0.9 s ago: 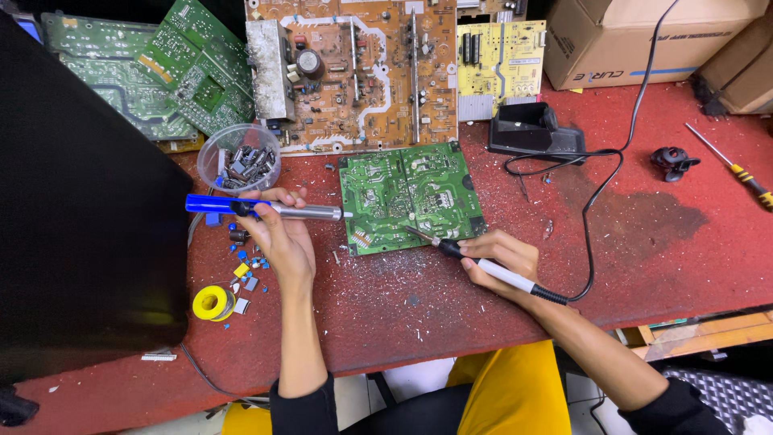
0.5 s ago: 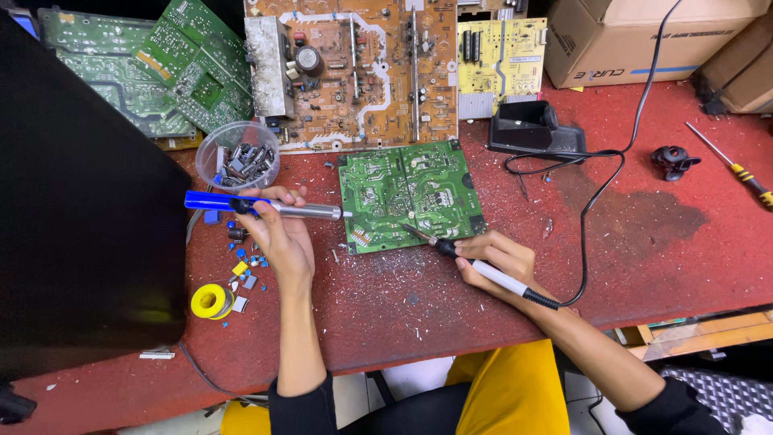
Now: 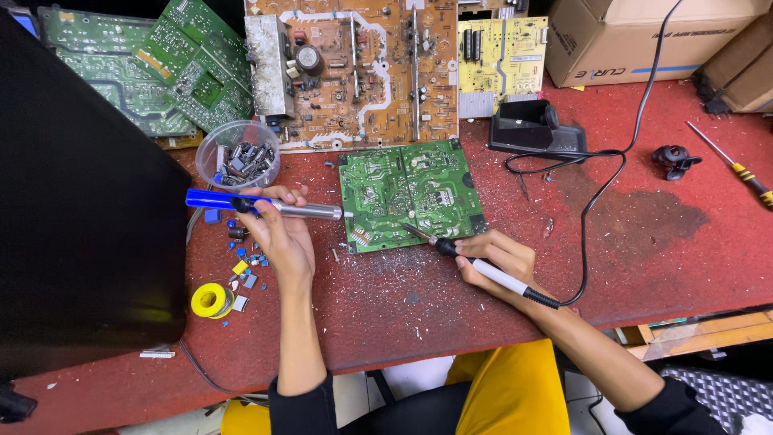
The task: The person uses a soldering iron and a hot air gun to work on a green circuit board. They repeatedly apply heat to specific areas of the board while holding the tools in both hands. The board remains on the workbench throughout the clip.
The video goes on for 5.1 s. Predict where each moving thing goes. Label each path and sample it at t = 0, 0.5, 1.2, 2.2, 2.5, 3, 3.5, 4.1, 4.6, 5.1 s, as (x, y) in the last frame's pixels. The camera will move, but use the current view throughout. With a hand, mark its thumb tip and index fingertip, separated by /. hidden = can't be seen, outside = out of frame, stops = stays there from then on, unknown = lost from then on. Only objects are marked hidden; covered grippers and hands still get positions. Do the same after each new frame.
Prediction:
white and black soldering iron: (481, 265) (481, 265) (478, 265) (482, 265) (484, 266) (481, 266) (486, 251) (484, 255) (492, 246) (485, 253)
right hand: (457, 256)/(456, 256) (457, 255)/(457, 256) (455, 257)/(454, 256) (458, 257)/(456, 255) (461, 258)/(457, 255) (457, 257)/(457, 257) (461, 243)/(462, 242) (460, 251)/(461, 241) (466, 244)/(468, 237) (459, 253)/(463, 245)

